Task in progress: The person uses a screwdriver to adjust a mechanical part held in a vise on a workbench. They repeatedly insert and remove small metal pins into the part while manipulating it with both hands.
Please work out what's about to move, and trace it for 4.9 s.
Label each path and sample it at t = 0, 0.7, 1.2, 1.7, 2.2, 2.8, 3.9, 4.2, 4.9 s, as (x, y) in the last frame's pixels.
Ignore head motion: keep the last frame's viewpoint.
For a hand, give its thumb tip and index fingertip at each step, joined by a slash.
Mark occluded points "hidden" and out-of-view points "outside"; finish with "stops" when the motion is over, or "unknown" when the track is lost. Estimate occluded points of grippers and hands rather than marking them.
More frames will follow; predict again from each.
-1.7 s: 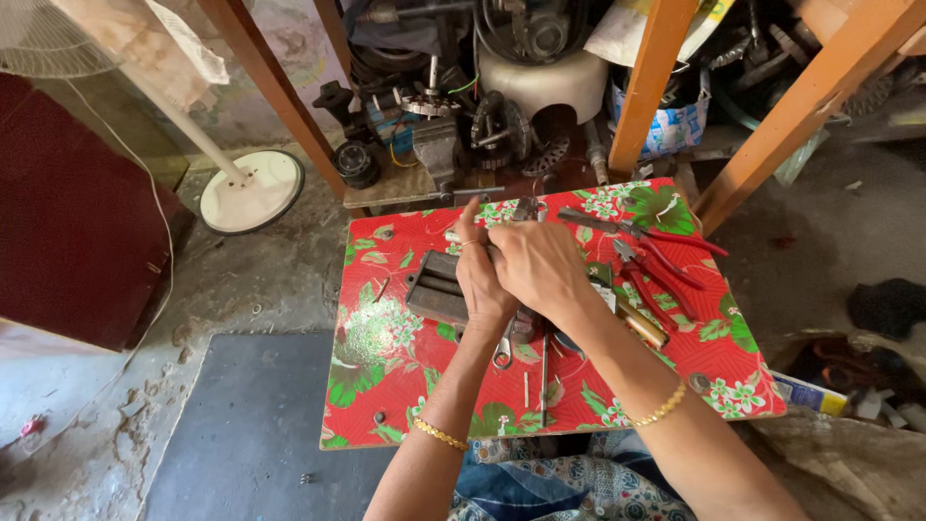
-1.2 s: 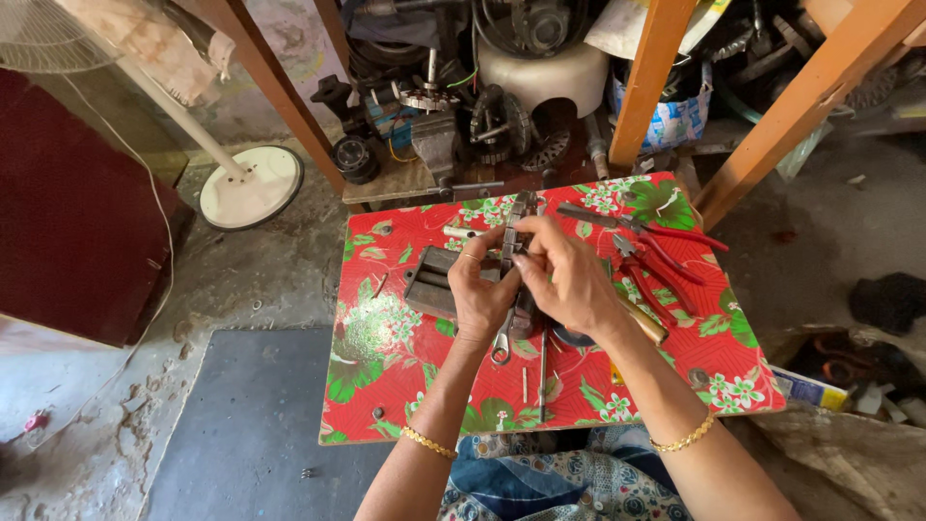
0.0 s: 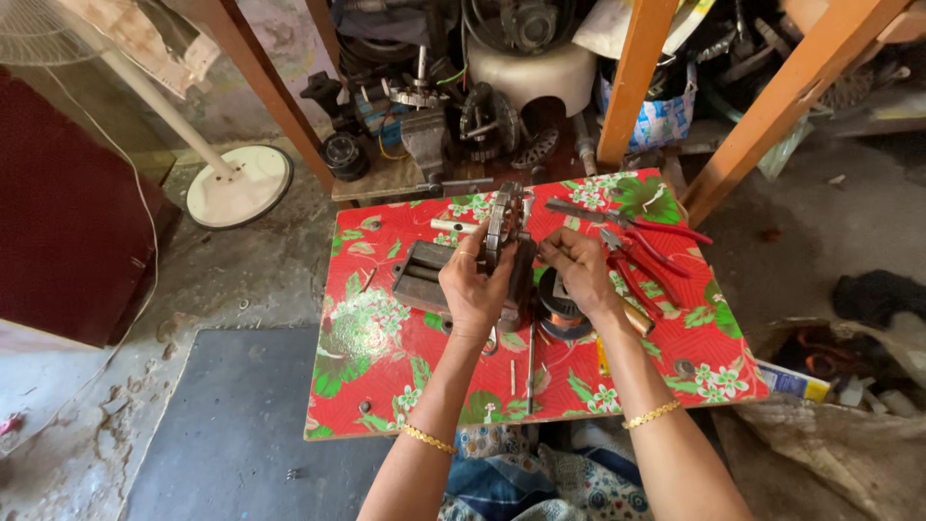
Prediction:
left hand: (512, 246)/(487, 220) (521, 215)/(490, 216) (513, 216)/(488, 229) (513, 218)/(487, 230) (514, 218)/(488, 230) (522, 227)/(487, 230) (508, 234)/(482, 234) (510, 230)/(474, 198) (510, 228)/(489, 209)

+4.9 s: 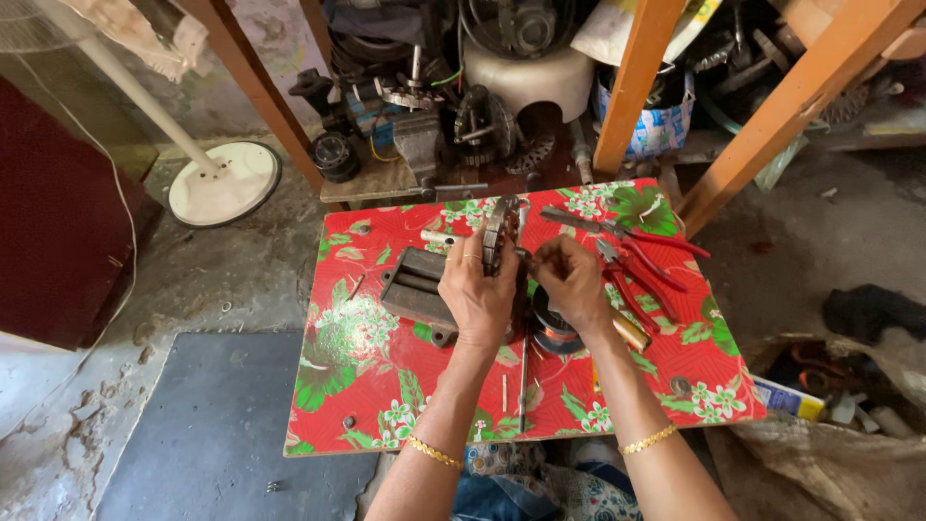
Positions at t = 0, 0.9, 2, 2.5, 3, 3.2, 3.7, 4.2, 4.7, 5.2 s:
yellow-handled screwdriver: (595, 373) (595, 373) (595, 373) (595, 373) (607, 329) (643, 329) (630, 294) (562, 237) (656, 265) (620, 301)
left hand: (507, 241)/(485, 221) (506, 243)/(486, 226) (505, 241)/(486, 231) (505, 239)/(487, 233) (505, 240)/(486, 229) (505, 241)/(486, 228) (510, 242)/(483, 245) stops
right hand: (532, 262)/(540, 260) (518, 240)/(513, 227) (640, 269)/(646, 263) (617, 337)/(625, 326) (612, 348)/(620, 319) (676, 350)/(681, 314) (695, 236)/(760, 209) (578, 209)/(601, 165) (622, 239)/(625, 235) (597, 268)/(598, 259)

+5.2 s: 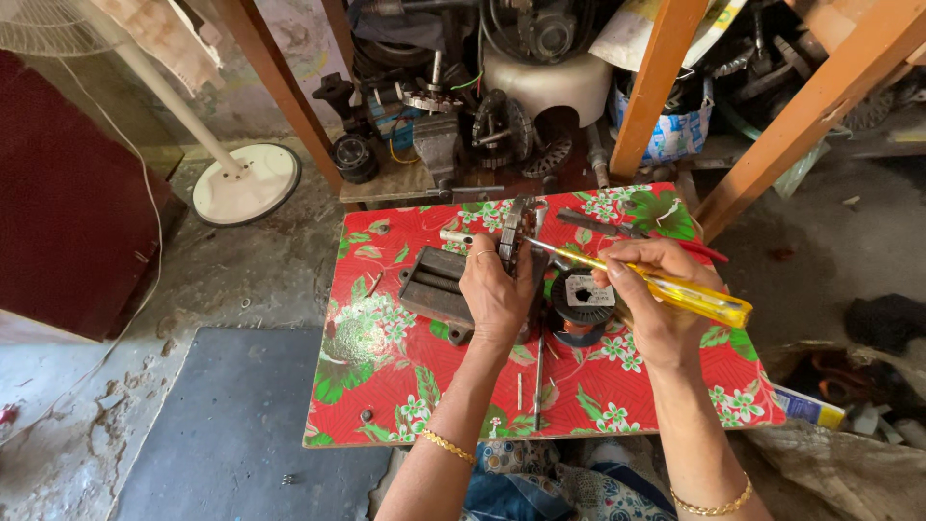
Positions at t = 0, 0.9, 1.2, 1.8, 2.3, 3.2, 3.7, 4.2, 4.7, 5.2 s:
yellow-handled screwdriver: (647, 281) (631, 286) (627, 293) (659, 292) (649, 282) (588, 192) (652, 248) (683, 237) (656, 204) (608, 165)
right hand: (617, 264)/(617, 256) (602, 271)/(600, 265) (600, 278)/(599, 274) (644, 282)/(644, 273) (630, 272)/(629, 266) (539, 213)/(561, 210) (611, 247)/(618, 243) (639, 223)/(644, 224) (611, 192)/(625, 202) (562, 174)/(582, 182)

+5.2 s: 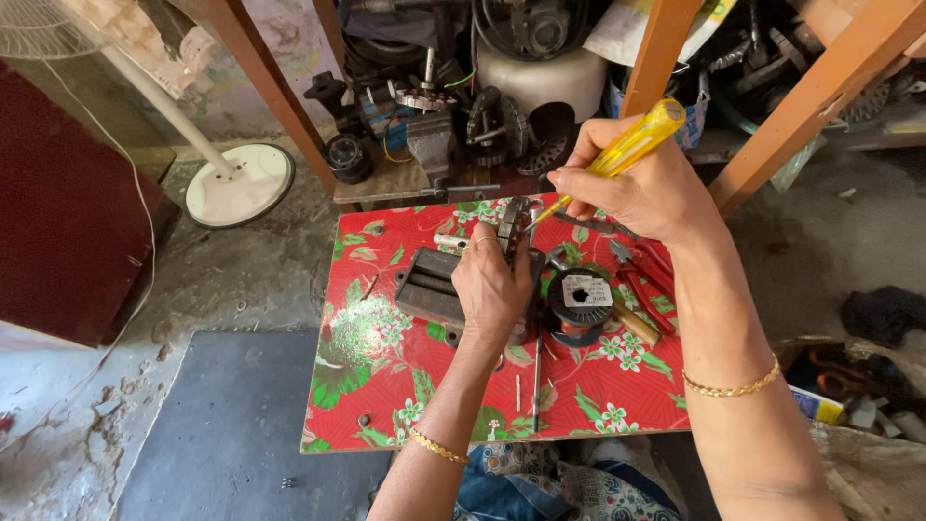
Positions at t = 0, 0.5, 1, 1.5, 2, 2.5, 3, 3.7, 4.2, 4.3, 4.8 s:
yellow-handled screwdriver: (603, 166) (647, 228) (679, 210) (647, 163) (578, 106) (643, 182) (652, 250) (624, 184) (529, 124) (555, 117) (614, 131)
right hand: (557, 176)/(578, 184) (610, 216)/(619, 226) (644, 187)/(654, 197) (599, 162)/(614, 174) (539, 130)/(557, 135) (593, 189)/(607, 196) (621, 231)/(622, 241) (573, 193)/(588, 194) (502, 167)/(515, 144) (523, 153)/(537, 134) (583, 150)/(603, 128)

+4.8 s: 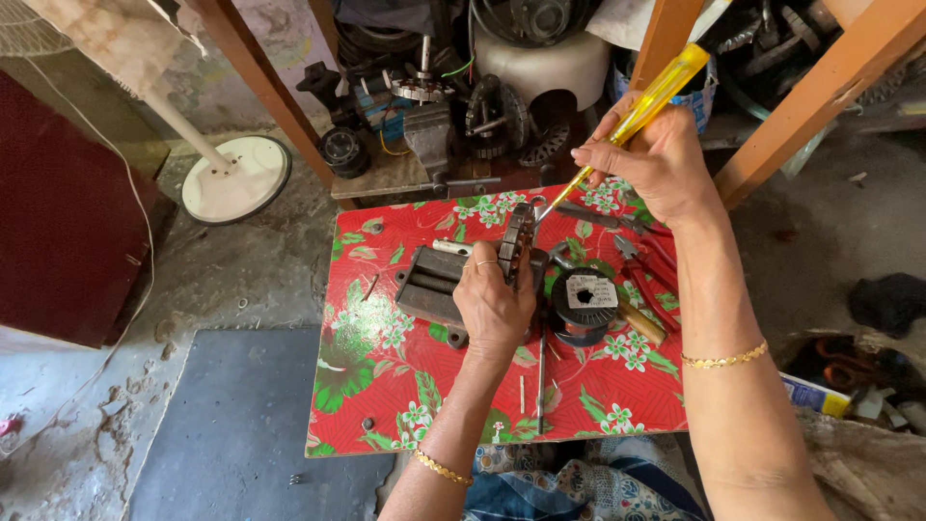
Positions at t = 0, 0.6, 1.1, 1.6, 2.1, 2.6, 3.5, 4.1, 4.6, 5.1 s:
yellow-handled screwdriver: (622, 135) (657, 150) (656, 274) (655, 279) (651, 293) stops
round metal motor stator: (517, 242) (520, 248) (515, 256) (514, 265) (511, 264) (521, 236) stops
left hand: (525, 256)/(502, 253) (528, 254)/(504, 258) (530, 254)/(503, 253) (537, 287)/(494, 250) (520, 318)/(495, 269) (525, 303)/(498, 264) (516, 292)/(498, 270) (519, 296)/(496, 267) (521, 300)/(495, 272) (519, 296)/(512, 267)
right hand: (588, 152)/(609, 129) (624, 143)/(639, 134) (634, 267)/(652, 249) (582, 255)/(577, 233) (527, 283)/(531, 245) (540, 274)/(539, 251) (540, 280)/(546, 218) (551, 274)/(567, 249) (529, 266)/(534, 251) (566, 293)/(566, 292)

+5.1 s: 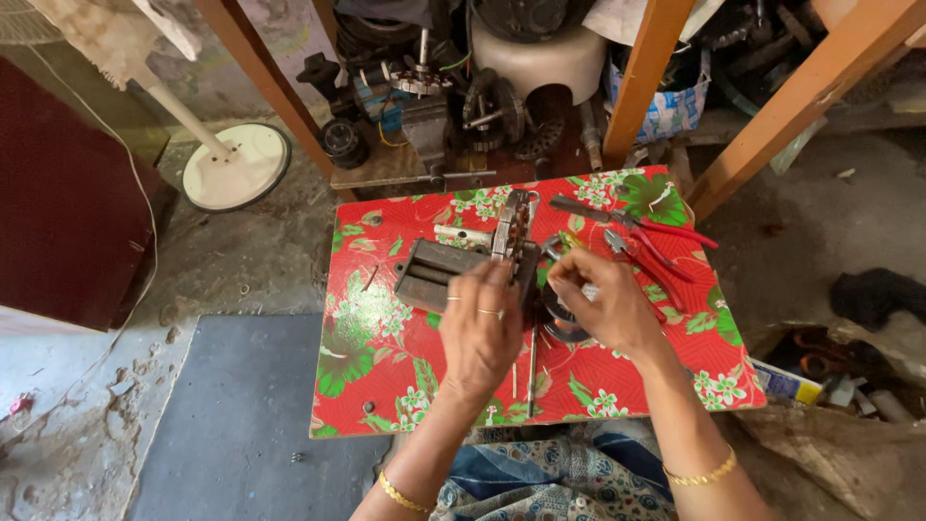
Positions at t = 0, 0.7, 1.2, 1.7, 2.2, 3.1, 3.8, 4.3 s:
left hand: (511, 287)/(504, 261) (523, 294)/(521, 289) (541, 295)/(540, 286) (511, 232)/(512, 241) (491, 186)/(492, 198) (488, 250)/(485, 251) (484, 249)/(487, 238) (537, 260)/(548, 244)
right hand: (554, 285)/(555, 283) (659, 250)/(663, 243) (584, 330)/(575, 234) (527, 257)/(527, 253) (527, 239)/(528, 250) (540, 234)/(533, 242) (556, 255)/(550, 244) (571, 273)/(570, 268)

